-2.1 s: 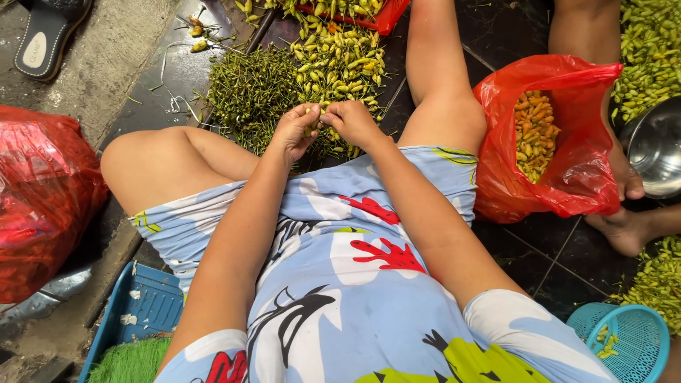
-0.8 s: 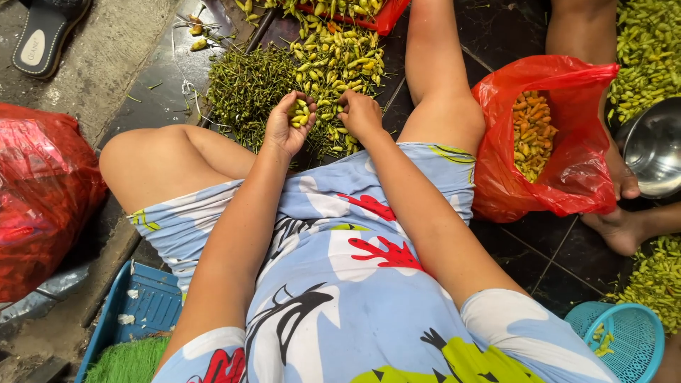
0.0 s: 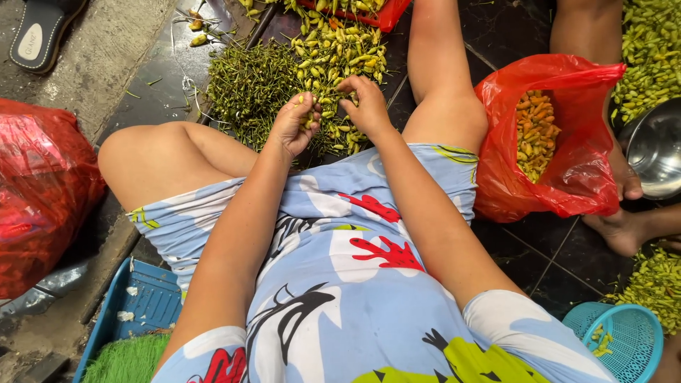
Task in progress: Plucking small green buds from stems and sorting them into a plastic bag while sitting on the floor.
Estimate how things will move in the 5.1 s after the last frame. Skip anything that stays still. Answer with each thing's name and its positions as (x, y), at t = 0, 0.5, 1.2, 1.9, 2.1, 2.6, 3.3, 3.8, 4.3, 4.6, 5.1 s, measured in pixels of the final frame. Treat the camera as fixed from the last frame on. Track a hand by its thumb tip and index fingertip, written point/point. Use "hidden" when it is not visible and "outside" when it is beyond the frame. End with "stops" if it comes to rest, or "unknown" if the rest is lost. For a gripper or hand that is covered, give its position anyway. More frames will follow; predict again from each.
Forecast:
handful of green chili buds: (310, 114) (304, 117) (315, 116) (305, 110) (310, 111) (308, 116) (320, 111) (336, 102) (332, 111) (381, 119) hidden
left hand: (308, 92)/(312, 97) (288, 86)/(301, 98) (329, 103)/(330, 106) (319, 104)/(318, 102) (322, 105)/(322, 106) (308, 88)/(310, 93) (332, 96)/(331, 98) (356, 100)/(352, 100) (335, 92)/(336, 90) (388, 98)/(390, 96) (562, 141)/(555, 106)
right hand: (341, 102)/(338, 89) (337, 105)/(336, 98) (340, 110)/(342, 106) (332, 111)/(337, 107) (326, 111)/(332, 108) (346, 117)/(352, 108) (354, 102)/(354, 95) (358, 97)/(357, 99) (367, 127)/(368, 119) (345, 122)/(351, 116) (350, 116)/(352, 109)

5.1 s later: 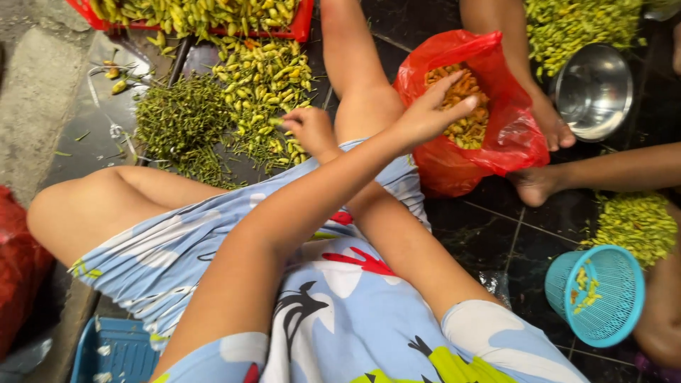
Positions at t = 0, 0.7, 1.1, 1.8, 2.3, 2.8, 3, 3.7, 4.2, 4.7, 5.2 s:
left hand: (470, 104)/(461, 74) (276, 122)/(267, 119) (278, 119)/(273, 115) (281, 118)/(279, 104) (261, 130)/(262, 131) (274, 121)/(271, 120) (275, 121)/(267, 115) (270, 122)/(268, 120) (246, 124)/(248, 125) (265, 124)/(263, 123) (238, 119)/(242, 119)
right hand: (285, 125)/(285, 119) (272, 117)/(270, 115) (284, 106)/(287, 103) (300, 86)/(303, 79) (290, 119)/(288, 108) (272, 113)/(270, 111) (271, 112)/(269, 111) (273, 110)/(273, 118) (273, 131)/(277, 121) (260, 112)/(261, 119) (278, 137)/(284, 131)

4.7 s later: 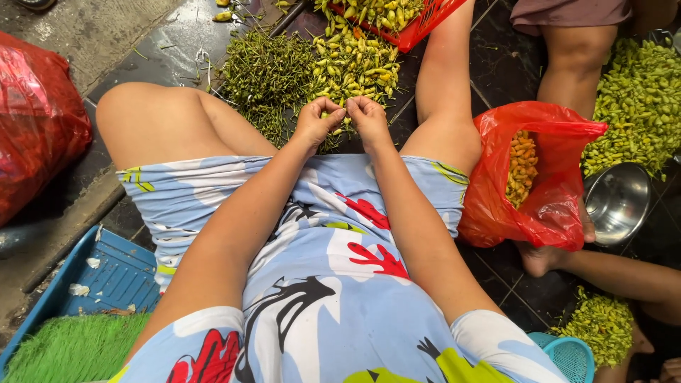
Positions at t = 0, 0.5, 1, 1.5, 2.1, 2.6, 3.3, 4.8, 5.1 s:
handful of green chili buds: (323, 115) (320, 114) (323, 114) (325, 119) (331, 114) (320, 113) (319, 107) (316, 109) (311, 106)
left hand: (344, 111)/(341, 109) (321, 95)/(323, 96) (338, 107)/(336, 108) (329, 102)/(326, 101) (337, 97)/(338, 101) (323, 88)/(321, 92) (318, 89)/(317, 91) (317, 96)/(315, 88) (328, 100)/(320, 95)
right hand: (348, 99)/(346, 106) (343, 127)/(350, 125) (339, 121)/(341, 118) (358, 105)/(362, 94) (345, 99)/(344, 115) (341, 118)/(344, 110) (341, 118)/(340, 107) (332, 128)/(334, 120) (335, 112)/(338, 109)

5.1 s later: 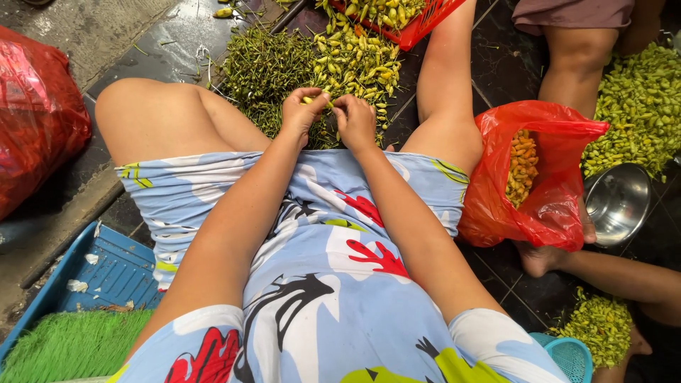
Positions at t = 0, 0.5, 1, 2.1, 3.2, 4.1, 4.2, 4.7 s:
handful of green chili buds: (309, 101) (322, 108) (326, 113) (330, 109) (330, 104) (325, 107) (323, 106) (311, 103)
left hand: (326, 95)/(318, 91) (336, 95)/(336, 98) (333, 95)/(332, 96) (345, 113)/(345, 106) (347, 103)/(343, 100) (345, 107)/(342, 104) (342, 105)/(340, 103) (311, 79)/(311, 83)
right hand: (333, 109)/(336, 105) (341, 100)/(339, 104) (369, 104)/(368, 98) (355, 99)/(357, 101) (363, 84)/(356, 105) (346, 97)/(347, 95) (352, 96)/(352, 98) (343, 122)/(346, 111)

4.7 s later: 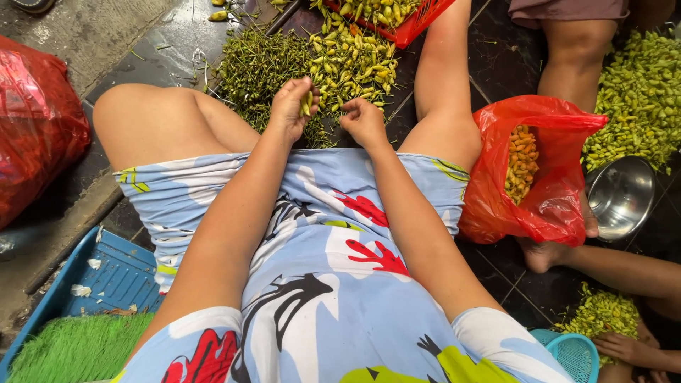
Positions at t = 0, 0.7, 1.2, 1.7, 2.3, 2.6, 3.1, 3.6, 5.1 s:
handful of green chili buds: (308, 103) (317, 108) (321, 116) (301, 96) (297, 98) (314, 100) (310, 102) (325, 108) (324, 104)
left hand: (306, 78)/(307, 83) (323, 88)/(321, 87) (331, 92)/(329, 96) (306, 72)/(308, 75) (306, 79)/(307, 82) (328, 89)/(327, 91) (308, 76)/(314, 80) (343, 104)/(342, 104) (340, 101)/(340, 98)
right hand: (341, 121)/(344, 109) (350, 100)/(346, 87) (330, 100)/(331, 96) (350, 72)/(347, 75) (340, 107)/(346, 87) (345, 97)/(341, 100) (348, 112)/(354, 107) (350, 94)/(355, 90) (353, 94)/(352, 91)

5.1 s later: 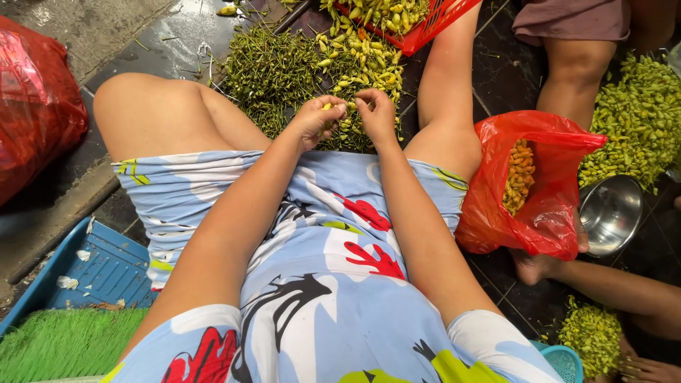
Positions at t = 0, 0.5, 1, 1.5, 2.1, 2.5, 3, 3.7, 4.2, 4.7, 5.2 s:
handful of green chili buds: (328, 107) (317, 113) (327, 108) (320, 115) (323, 107) (314, 107) (318, 108) (323, 109) (323, 112) (321, 105) (321, 112)
left hand: (343, 106)/(343, 103) (331, 101)/(329, 98) (343, 102)/(344, 102) (328, 86)/(325, 92) (342, 100)/(339, 102) (313, 85)/(317, 80) (339, 104)/(330, 103) (342, 105)/(339, 108) (332, 90)/(329, 93) (340, 106)/(336, 103) (328, 86)/(326, 91)
right hand: (356, 100)/(355, 96) (352, 105)/(355, 101) (358, 91)/(355, 103) (344, 133)/(341, 125) (352, 96)/(350, 100) (332, 140)/(337, 133) (347, 102)/(348, 99) (348, 98)/(346, 104) (350, 144)/(347, 135) (346, 102)/(347, 109) (350, 130)/(350, 117)

